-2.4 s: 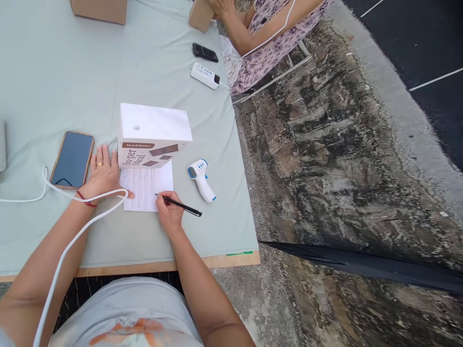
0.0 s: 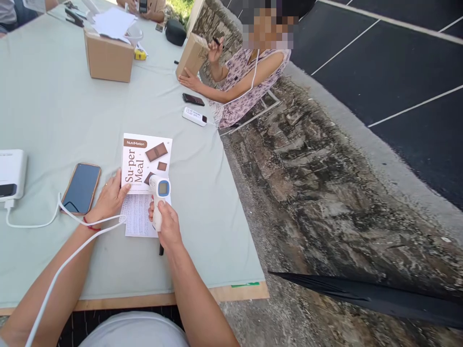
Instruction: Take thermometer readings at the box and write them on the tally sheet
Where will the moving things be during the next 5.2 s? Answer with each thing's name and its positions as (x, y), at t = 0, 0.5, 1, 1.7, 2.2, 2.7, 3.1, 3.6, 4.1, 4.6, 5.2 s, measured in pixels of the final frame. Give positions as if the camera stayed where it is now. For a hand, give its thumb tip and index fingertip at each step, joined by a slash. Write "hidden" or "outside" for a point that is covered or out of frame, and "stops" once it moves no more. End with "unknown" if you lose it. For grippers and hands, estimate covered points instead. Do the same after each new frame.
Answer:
white Super Meal box: (146, 164) (146, 164) (145, 162) (145, 162) (155, 168) (159, 172) stops
white and blue infrared thermometer: (159, 198) (158, 198) (174, 204) (195, 209) (188, 205) (190, 210) stops
black pen: (161, 247) (161, 247) (161, 247) (161, 247) (161, 247) (165, 230) (173, 234) (183, 235) (178, 233) stops
left hand: (129, 184)/(128, 167) (131, 184)/(130, 170) (131, 183)/(130, 172) (132, 183)/(129, 168) (134, 189)/(122, 162) (138, 219)/(123, 171) (137, 221)/(122, 176) stops
right hand: (158, 199)/(153, 207) (157, 199)/(152, 206) (169, 208)/(166, 211) (189, 214)/(184, 220) (181, 212)/(190, 204) (163, 219)/(168, 215) (170, 222)/(174, 212) (161, 226)/(160, 224) stops

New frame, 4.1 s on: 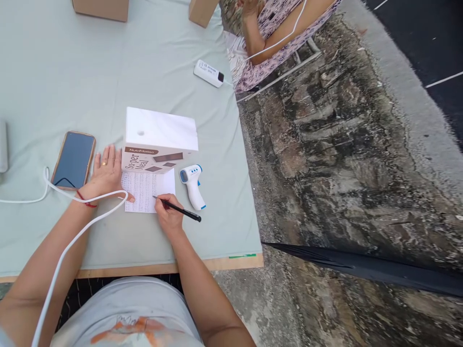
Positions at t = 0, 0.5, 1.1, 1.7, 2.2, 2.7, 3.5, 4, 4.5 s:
black pen: (178, 209) (177, 209) (178, 209) (179, 209) (179, 209) (179, 210) (181, 210) (181, 209) (168, 206)
left hand: (134, 200)/(120, 148) (135, 199)/(119, 149) (135, 199)/(120, 149) (135, 199)/(121, 149) (136, 199)/(120, 148) (134, 198)/(120, 148) (135, 198)/(120, 148) (135, 200)/(120, 148) (136, 167)/(129, 140)
right hand: (157, 200)/(156, 201) (157, 201)/(156, 202) (158, 200)/(157, 201) (159, 200)/(158, 202) (159, 200)/(158, 202) (160, 200)/(158, 202) (161, 200)/(160, 201) (162, 200)/(161, 202) (176, 199)/(166, 186)

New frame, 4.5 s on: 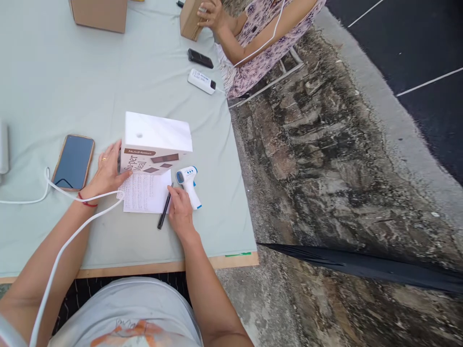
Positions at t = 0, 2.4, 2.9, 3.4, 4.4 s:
white Super Meal box: (155, 145) (146, 138) (145, 138) (141, 140) (141, 142)
white and blue infrared thermometer: (189, 185) (158, 177) (157, 178) (153, 178) (152, 181)
left hand: (135, 168)/(128, 143) (129, 162)/(128, 143) (127, 163)/(126, 142) (122, 163)/(119, 143) (121, 168)/(114, 149)
right hand: (173, 200)/(164, 187) (152, 181)/(151, 185) (151, 181)/(150, 185) (149, 179)/(146, 183) (147, 179)/(147, 188)

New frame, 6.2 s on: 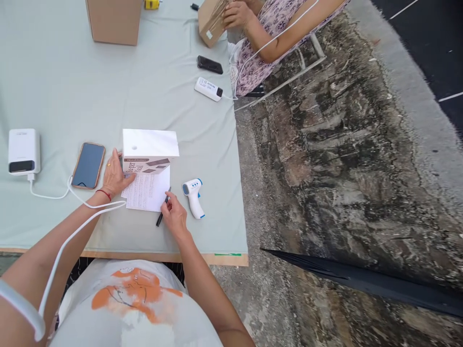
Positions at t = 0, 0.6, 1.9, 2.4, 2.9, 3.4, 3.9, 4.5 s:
black pen: (163, 207) (171, 214) (178, 212) (176, 202) stops
left hand: (135, 174)/(116, 149) (137, 209)/(137, 194) (142, 211)/(143, 195) (142, 210)/(138, 209) (136, 207)/(147, 203) stops
right hand: (166, 204)/(164, 196) (161, 209)/(163, 206) (173, 205)/(170, 192) (162, 196)/(161, 198) (158, 197)/(158, 200) stops

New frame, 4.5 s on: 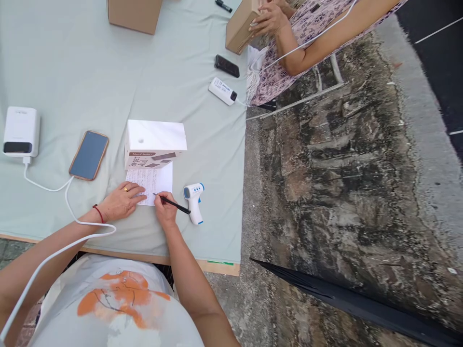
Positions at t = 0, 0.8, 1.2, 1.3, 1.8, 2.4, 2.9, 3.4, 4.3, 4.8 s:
white and blue infrared thermometer: (194, 202) (194, 202) (194, 202) (194, 202) (194, 202) (194, 202) (194, 202) (194, 202) (191, 190) (155, 183)
black pen: (173, 203) (176, 202) (177, 204) (177, 204) (179, 205) (178, 204) (168, 210) (155, 213) stops
left hand: (134, 202)/(145, 198) (136, 202)/(147, 197) (136, 202)/(147, 198) (136, 202)/(147, 198) (136, 201)/(147, 198) (135, 202)/(147, 198) (134, 204)/(144, 199) (128, 197)/(133, 196) unknown
right hand: (157, 196)/(157, 198) (160, 195)/(159, 197) (160, 195)/(160, 197) (160, 195)/(160, 197) (162, 195)/(162, 197) (161, 196)/(161, 197) (165, 197)/(161, 190) (169, 207)/(169, 195) (181, 194)/(184, 192) (151, 182)/(150, 185)

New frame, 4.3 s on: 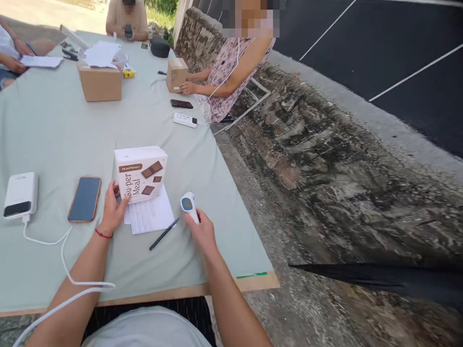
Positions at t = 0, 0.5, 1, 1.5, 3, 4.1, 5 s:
white Super Meal box: (142, 175) (141, 176) (143, 173) (140, 175) (148, 184) (155, 181) (155, 181)
white and blue infrared thermometer: (190, 207) (153, 208) (153, 206) (151, 210) (197, 216) (203, 220) (203, 220)
black pen: (164, 234) (164, 234) (164, 234) (164, 234) (164, 234) (190, 234) (176, 227)
right hand: (185, 216)/(187, 214) (151, 210)/(152, 214) (149, 212)/(150, 215) (150, 213)/(147, 215) (193, 219)/(200, 213) (174, 227)/(174, 225) (162, 224)/(163, 228)

